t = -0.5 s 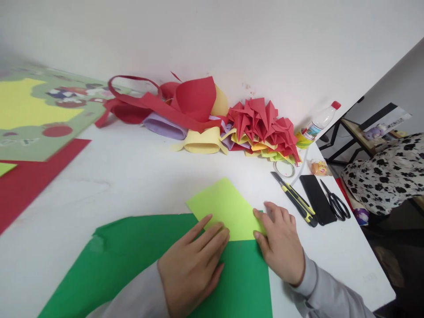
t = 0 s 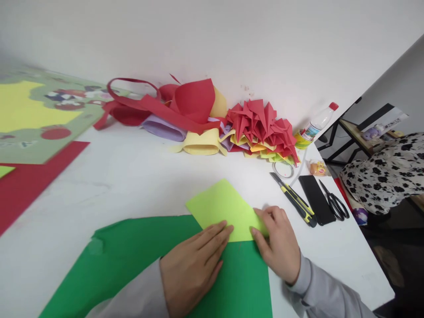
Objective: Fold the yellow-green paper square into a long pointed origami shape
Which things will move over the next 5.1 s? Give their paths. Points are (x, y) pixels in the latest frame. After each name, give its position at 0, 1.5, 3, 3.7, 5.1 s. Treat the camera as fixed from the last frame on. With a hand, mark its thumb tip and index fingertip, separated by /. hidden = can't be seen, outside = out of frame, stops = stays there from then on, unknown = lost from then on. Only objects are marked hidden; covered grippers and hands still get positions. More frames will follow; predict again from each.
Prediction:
left hand: (224, 255)/(235, 237) (228, 262)/(240, 242) (193, 254)/(217, 249) (222, 256)/(237, 237) (218, 255)/(235, 233)
right hand: (256, 227)/(255, 211) (241, 235)/(251, 209) (243, 238)/(250, 210) (238, 236)/(246, 209) (258, 236)/(257, 206)

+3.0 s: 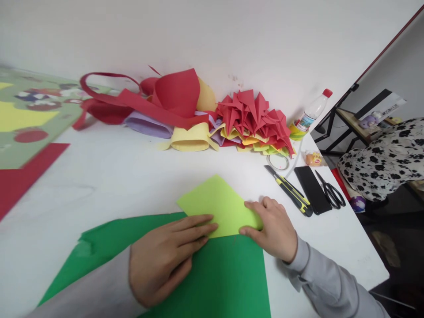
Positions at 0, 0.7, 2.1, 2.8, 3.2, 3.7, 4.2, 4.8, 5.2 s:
yellow-green origami paper: (219, 206) (214, 203) (211, 202) (213, 202) (212, 201) (208, 201) (197, 207) (184, 201) (184, 204)
left hand: (187, 250)/(212, 243) (217, 250)/(232, 231) (213, 249)/(230, 227) (214, 248)/(230, 227) (216, 248)/(231, 227) (218, 234)/(227, 227) (220, 242)/(226, 237) (197, 234)/(211, 230) (202, 238)/(213, 231)
right hand: (239, 232)/(245, 204) (233, 230)/(241, 203) (254, 229)/(252, 200) (266, 227)/(257, 202) (253, 219)/(256, 199) (234, 230)/(233, 227) (228, 237)/(225, 238) (250, 223)/(242, 221) (245, 227)/(239, 217)

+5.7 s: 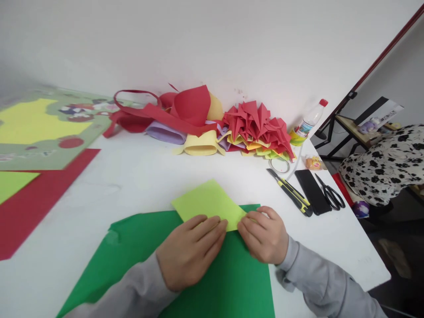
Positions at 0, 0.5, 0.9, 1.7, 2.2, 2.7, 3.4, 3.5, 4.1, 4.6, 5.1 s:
yellow-green origami paper: (209, 205) (218, 203) (220, 201) (211, 203) (225, 276) (245, 220) (234, 221) (234, 218) (233, 213) stops
left hand: (221, 242)/(227, 238) (205, 232)/(218, 227) (202, 227)/(216, 224) (193, 199)/(199, 211) (215, 262)/(220, 280) (200, 226)/(214, 226) (199, 226)/(218, 226) (200, 230)/(219, 230) (205, 247)/(225, 242) (209, 249)/(229, 241) (221, 251)/(230, 241)
right hand: (243, 232)/(236, 230) (256, 222)/(247, 218) (260, 218)/(251, 214) (245, 238)/(253, 240) (245, 242)/(238, 214) (270, 225)/(270, 235) (241, 257)/(239, 260) (244, 253)/(240, 256) (241, 218)/(249, 210) (244, 216)/(244, 208) (245, 215)/(243, 206)

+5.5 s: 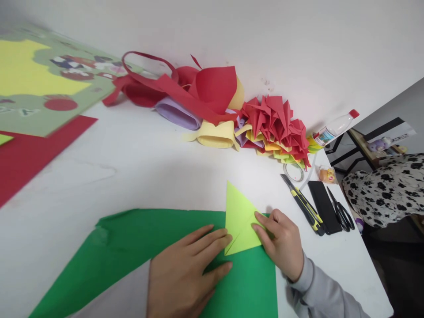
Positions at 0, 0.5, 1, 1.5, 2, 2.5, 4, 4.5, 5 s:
left hand: (226, 274)/(233, 267) (220, 274)/(233, 262) (214, 271)/(238, 261) (225, 273)/(240, 255) (230, 277)/(242, 254) (229, 282)/(243, 254) (229, 282)/(241, 254) (229, 280)/(241, 254) (230, 276)/(244, 252)
right hand: (257, 225)/(255, 214) (257, 225)/(255, 214) (257, 224)/(254, 214) (255, 225)/(254, 214) (242, 244)/(255, 215) (246, 242)/(256, 214) (258, 246)/(248, 248) (271, 243)/(267, 245) (289, 237)/(281, 241)

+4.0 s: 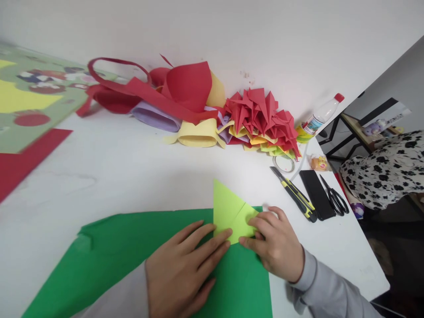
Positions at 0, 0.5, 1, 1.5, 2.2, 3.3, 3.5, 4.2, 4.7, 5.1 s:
yellow-green origami paper: (231, 215) (234, 215) (236, 215) (236, 215) (231, 215) (228, 219) (228, 218) (211, 214) (204, 206) (216, 216)
left hand: (222, 275)/(232, 248) (221, 273)/(232, 248) (221, 270)/(234, 246) (221, 267)/(233, 246) (218, 248)/(224, 236) (219, 260)/(227, 255) (222, 265)/(231, 257) (192, 249)/(209, 243) (183, 240)/(199, 233) (201, 254)/(217, 247)
right hand: (248, 238)/(238, 241) (261, 234)/(258, 237) (279, 226)/(272, 232) (297, 215)/(285, 222) (246, 237)/(241, 233) (237, 250)/(230, 242) (233, 256)/(229, 248) (253, 231)/(250, 226) (267, 220)/(261, 213) (242, 236)/(234, 229)

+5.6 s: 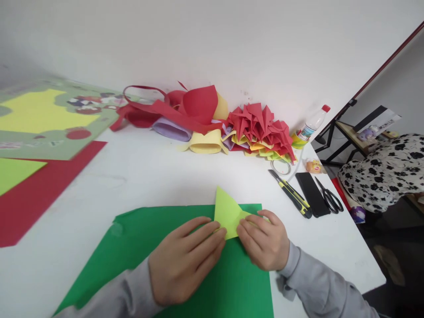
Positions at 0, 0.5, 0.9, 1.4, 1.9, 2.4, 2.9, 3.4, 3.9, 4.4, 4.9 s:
yellow-green origami paper: (230, 216) (232, 214) (233, 215) (232, 217) (224, 213) (219, 206) (214, 201) (231, 196) (229, 187) (241, 190) (231, 185)
left hand: (219, 249)/(228, 248) (213, 248)/(226, 245) (215, 251)/(229, 245) (220, 256)/(228, 258) (207, 248)/(211, 257) (193, 242)/(205, 248) (189, 241)/(200, 247) (208, 226)/(215, 228) (229, 210)/(227, 203) (245, 209)/(239, 216) (234, 203)/(219, 221)
right hand: (243, 238)/(234, 233) (249, 233)/(240, 227) (242, 237)/(234, 231) (236, 246)/(230, 241) (251, 227)/(246, 220) (265, 211)/(259, 205) (271, 204)/(266, 200) (260, 202)/(261, 208) (259, 195)/(261, 199) (233, 207)/(234, 208) (259, 184)/(257, 200)

